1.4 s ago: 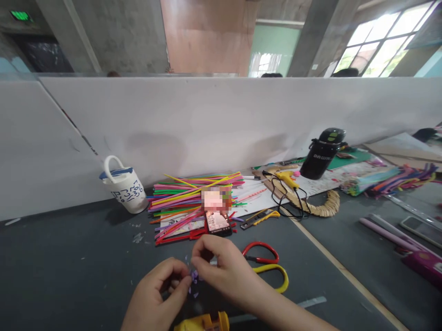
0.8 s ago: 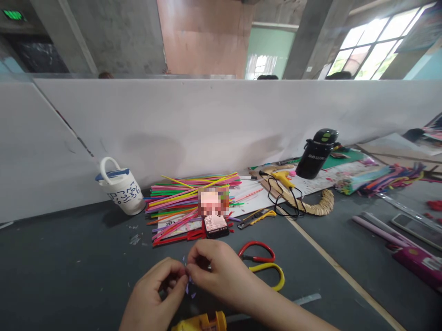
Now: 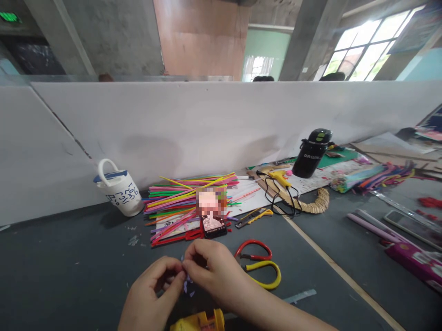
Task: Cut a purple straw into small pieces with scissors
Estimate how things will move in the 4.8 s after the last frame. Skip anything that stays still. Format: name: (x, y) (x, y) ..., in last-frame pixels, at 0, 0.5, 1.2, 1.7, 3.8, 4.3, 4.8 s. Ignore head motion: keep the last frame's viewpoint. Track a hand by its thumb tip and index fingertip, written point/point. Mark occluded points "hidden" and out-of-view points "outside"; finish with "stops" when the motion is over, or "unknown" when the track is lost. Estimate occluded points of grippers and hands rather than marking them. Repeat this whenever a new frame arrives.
scissors with red and yellow handles: (245, 263) (236, 265) (207, 280) (200, 285) (202, 286) stops
small purple straw piece: (183, 264) (175, 264) (170, 272) hidden (174, 265) hidden hidden
left hand: (185, 271)/(185, 277) (179, 262)/(176, 266) (173, 267)/(169, 267) (174, 269)/(168, 271) (182, 270)/(173, 267) (177, 269)/(171, 268) (179, 268)/(174, 268)
right hand: (186, 260)/(185, 268) (259, 263)/(248, 263) (204, 309)/(215, 284) (188, 323)/(207, 292) outside/(207, 296) (194, 316)/(211, 289) (195, 315)/(213, 294)

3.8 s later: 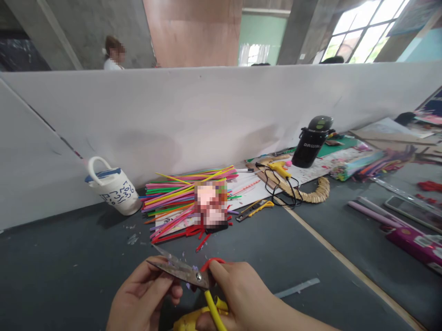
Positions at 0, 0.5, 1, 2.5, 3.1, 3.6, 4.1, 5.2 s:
scissors with red and yellow handles: (204, 283) (206, 283) (207, 284) (208, 282) (217, 260) (226, 254) (217, 268) (206, 287)
small purple straw piece: (173, 264) hidden hidden hidden (201, 282) (205, 278) hidden hidden
left hand: (181, 270)/(172, 267) (176, 269)/(170, 268) (178, 267)/(173, 267) (175, 269)/(170, 267) (203, 285)/(209, 296) (209, 280)/(207, 285) (208, 285)/(210, 279) (180, 271)/(171, 271)
right hand: (194, 330)/(210, 291) (197, 314)/(214, 285) (198, 313)/(216, 290) (200, 320)/(217, 289) (208, 282)/(211, 280) (208, 277)/(211, 275) (211, 288)/(212, 285) outside/(211, 294)

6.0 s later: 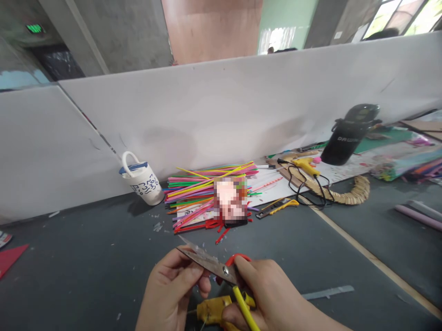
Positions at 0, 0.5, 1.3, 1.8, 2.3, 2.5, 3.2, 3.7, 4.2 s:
scissors with red and yellow handles: (231, 279) (232, 279) (233, 281) (235, 274) (248, 233) (261, 244) (263, 258) (264, 255) (263, 253)
yellow pipe cleaner with coiled tip: hidden hidden hidden hidden (176, 300) (176, 300) (176, 300) (177, 295) (174, 290)
small purple straw piece: hidden hidden (196, 252) (200, 263) (194, 249) (187, 249) hidden hidden hidden
left hand: (207, 261)/(204, 259) (205, 262)/(204, 256) (206, 266)/(205, 259) (205, 266)/(202, 264) (195, 247)/(195, 252) (188, 251)/(187, 260) (186, 255)/(186, 259) (170, 304)/(171, 308) (170, 293)/(169, 304)
right hand: (220, 316)/(239, 290) (221, 320)/(238, 294) (221, 318)/(239, 295) (224, 312)/(242, 291) (258, 245)/(255, 239) (280, 253)/(267, 245) (271, 264)/(267, 252) (269, 259)/(264, 244) (270, 256)/(265, 243)

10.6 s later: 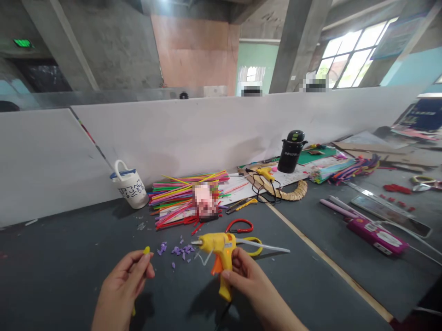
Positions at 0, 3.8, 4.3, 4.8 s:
yellow hot glue gun with orange trigger: (220, 249) hidden hidden (225, 274)
yellow pipe cleaner with coiled tip: (146, 253) (173, 274) (173, 274) (167, 266)
left hand: (150, 255)/(151, 256) (174, 278)/(176, 282) (174, 278)/(177, 282) (171, 267)/(170, 271)

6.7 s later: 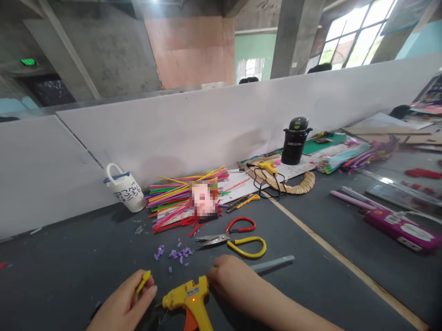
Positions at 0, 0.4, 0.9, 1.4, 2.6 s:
scissors with red and yellow handles: (229, 239) (229, 239) (228, 239) (225, 227) (224, 236)
yellow pipe cleaner with coiled tip: (143, 282) (163, 275) (171, 279) stops
left hand: (151, 285)/(152, 297) (162, 276)/(162, 289) (161, 278)/(165, 283) (162, 261)/(166, 265) unknown
right hand: (215, 283)/(216, 288) (235, 256)/(231, 255) (233, 238)/(234, 232) (239, 238)/(235, 235) (239, 246)/(234, 241)

